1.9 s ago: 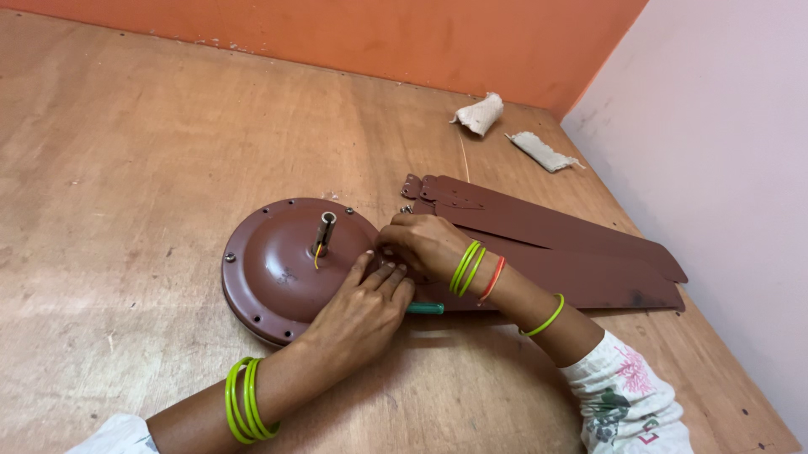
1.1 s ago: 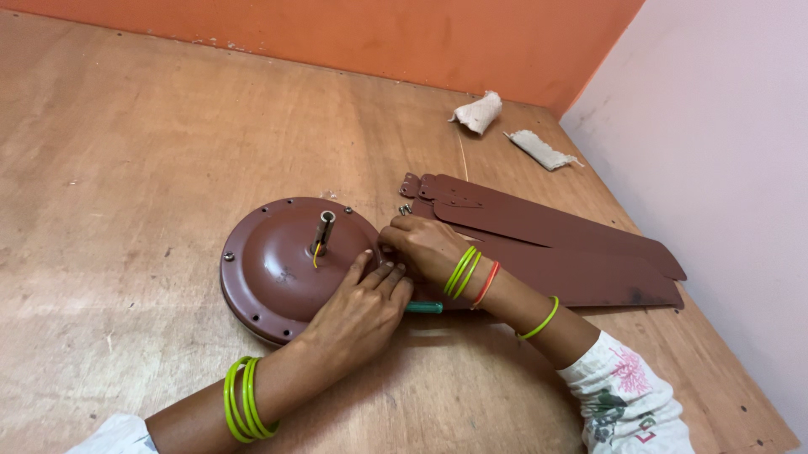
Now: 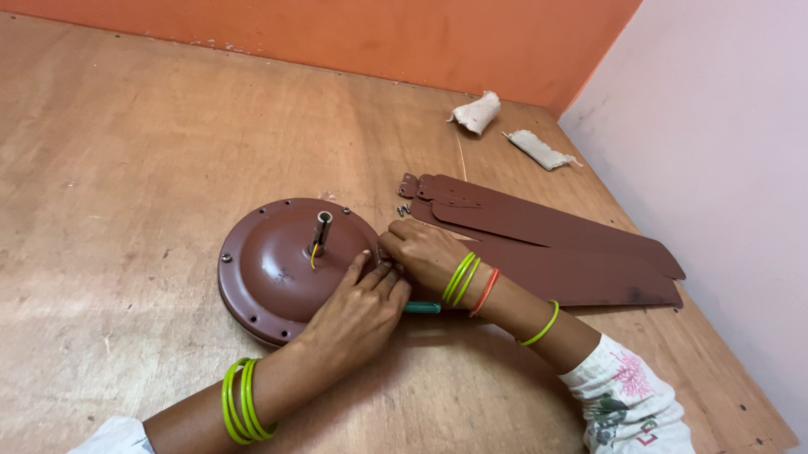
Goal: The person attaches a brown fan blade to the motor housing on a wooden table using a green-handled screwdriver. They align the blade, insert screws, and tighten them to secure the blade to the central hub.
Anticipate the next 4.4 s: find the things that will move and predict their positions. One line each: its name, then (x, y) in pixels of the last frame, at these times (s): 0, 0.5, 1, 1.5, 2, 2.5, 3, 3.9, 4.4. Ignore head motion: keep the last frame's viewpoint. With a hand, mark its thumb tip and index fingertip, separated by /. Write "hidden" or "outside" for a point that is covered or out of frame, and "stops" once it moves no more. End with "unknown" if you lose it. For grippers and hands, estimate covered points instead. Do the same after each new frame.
brown fan blade: (544, 275) (545, 275) (546, 275) (544, 274) (543, 273) (551, 272) (502, 294) (551, 277) (551, 277)
green-handled screwdriver: (417, 306) (417, 306) (417, 306) (417, 306) (417, 306) (417, 306) (453, 287) (410, 224) (408, 222)
right hand: (397, 259)/(393, 249) (385, 248)/(392, 237) (384, 249)/(400, 242) (389, 251)/(396, 240) (391, 253)/(383, 239) (415, 289)/(416, 272) (479, 283)/(472, 268) (420, 217)/(415, 197) (425, 213)/(405, 185)

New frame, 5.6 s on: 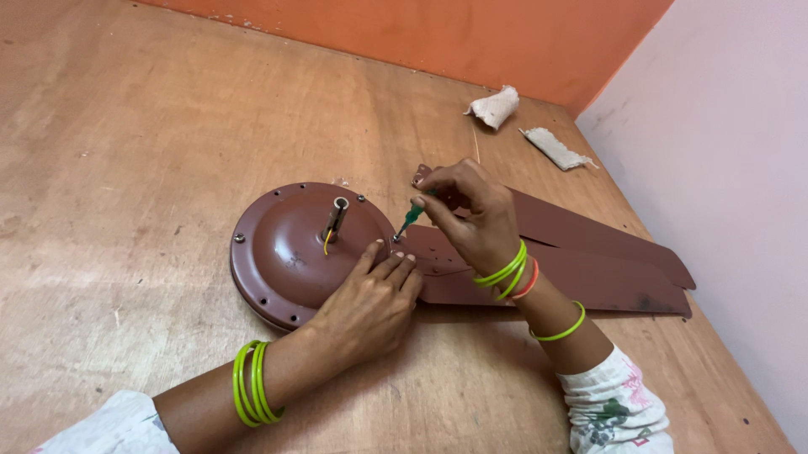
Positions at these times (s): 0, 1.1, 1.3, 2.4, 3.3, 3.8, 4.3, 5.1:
green-handled screwdriver: (414, 212) (418, 218) (417, 218) (412, 218) (426, 194) (432, 191) (425, 190) (413, 211)
left hand: (399, 305)/(409, 270) (401, 300)/(408, 270) (399, 302)/(407, 270) (407, 258)/(405, 238) (411, 210)/(402, 201) (413, 202)/(409, 194) (412, 205)/(411, 199) (405, 208)/(419, 198)
right hand: (420, 197)/(423, 182) (412, 203)/(448, 199) (413, 203)/(448, 189) (409, 193)/(436, 207) (408, 194)/(428, 195) (413, 189)/(435, 192) (410, 196)/(421, 187) (426, 196)/(420, 188)

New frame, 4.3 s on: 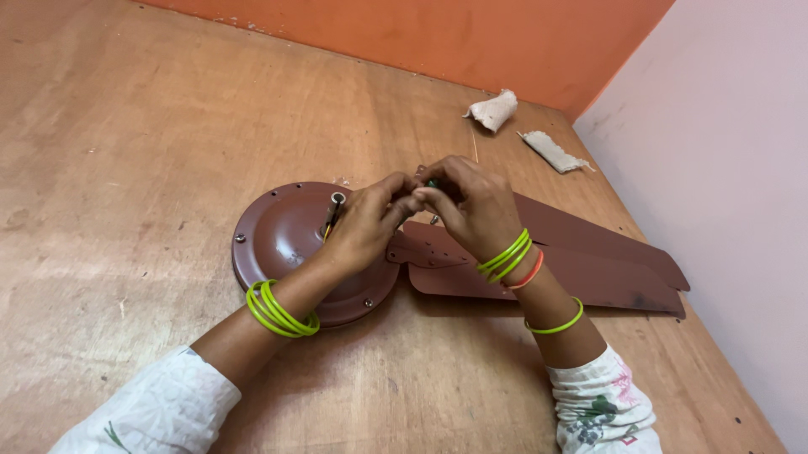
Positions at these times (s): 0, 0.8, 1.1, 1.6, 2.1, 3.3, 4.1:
green-handled screwdriver: (429, 185) (418, 206) (418, 210) (422, 202) (424, 202) (423, 205) (426, 197)
left hand: (416, 200)/(416, 194) (409, 203)/(424, 194) (411, 200)/(420, 201) (425, 212)/(425, 197) (430, 219)/(419, 202) (429, 218)/(412, 206) (426, 210)/(411, 205)
right hand: (415, 189)/(426, 181) (431, 190)/(424, 182) (421, 190)/(428, 181) (432, 190)/(427, 175) (441, 197)/(426, 187) stops

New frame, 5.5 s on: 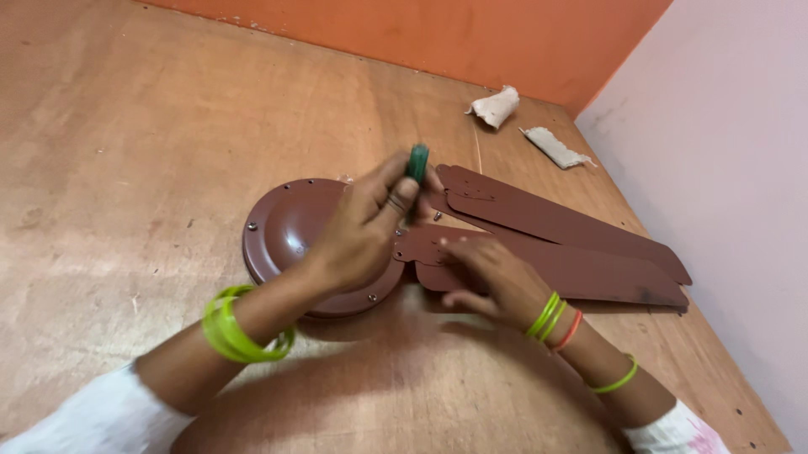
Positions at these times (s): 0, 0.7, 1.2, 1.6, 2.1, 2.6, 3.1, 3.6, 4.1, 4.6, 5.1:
round brown fan motor housing: (322, 247) (330, 255) (331, 271) (340, 283) (341, 288) (361, 313) (363, 299) (339, 264) (314, 265) stops
brown fan blade: (553, 270) (548, 208) (454, 141) (352, 114) (349, 115) (252, 132) (138, 183) (157, 128) (251, 99) stops
brown fan blade: (567, 223) (567, 223) (567, 223) (567, 223) (567, 223) (567, 223) (567, 223) (567, 223) (567, 223) (562, 218) (558, 242)
green-handled screwdriver: (415, 170) (305, 179) (270, 209) (264, 294) (273, 222) (263, 290) (272, 332) (230, 249) (221, 210) (240, 209) (238, 212)
small metal screw: (400, 231) (400, 215) (368, 201) (329, 203) (330, 207) (306, 246) (285, 272) (274, 222) (279, 197) stops
left hand: (416, 177)/(431, 186) (318, 181)/(306, 179) (285, 210)/(257, 221) (272, 295)/(241, 304) (299, 222)/(282, 224) (288, 292)/(267, 319) (306, 354)/(285, 324) (240, 267)/(235, 260) (243, 211)/(231, 207) (259, 211)/(251, 206) (260, 212)/(254, 204)
right hand: (447, 299)/(445, 239) (480, 241)/(455, 215) (432, 196)/(405, 172) (366, 202)/(345, 167) (393, 202)/(384, 160) (382, 232)/(367, 201) (434, 373)/(415, 277) (379, 342)/(367, 259) (397, 259)/(393, 222) (438, 189)/(441, 166) (431, 254)/(422, 222)

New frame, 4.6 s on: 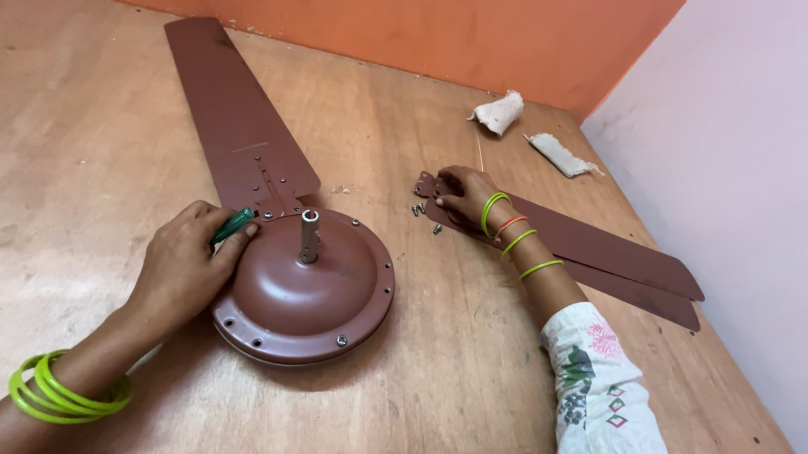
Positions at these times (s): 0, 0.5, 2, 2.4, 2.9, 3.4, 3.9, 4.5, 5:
brown fan blade: (568, 233) (562, 267) (513, 282) (555, 275) (529, 277) (529, 276) (530, 277) (550, 285) (564, 291)
green-handled screwdriver: (230, 226) (228, 229) (259, 204) (423, 244) (414, 257) (395, 259) (380, 249) (399, 280) (382, 284)
left hand: (250, 229)/(243, 222) (250, 229)/(245, 220) (287, 208)/(297, 196) (430, 258)/(422, 233) (409, 262)/(431, 236) (403, 260)/(411, 243) (388, 254)/(401, 235) (377, 276)/(404, 252) (372, 284)/(390, 268)
right hand: (439, 200)/(442, 175) (428, 274)/(420, 240) (444, 221)/(440, 215) (441, 259)/(440, 247) (459, 352)/(447, 346) (511, 286)/(474, 280) (494, 297)/(480, 283) (493, 302)/(478, 291) (495, 308)/(480, 296)

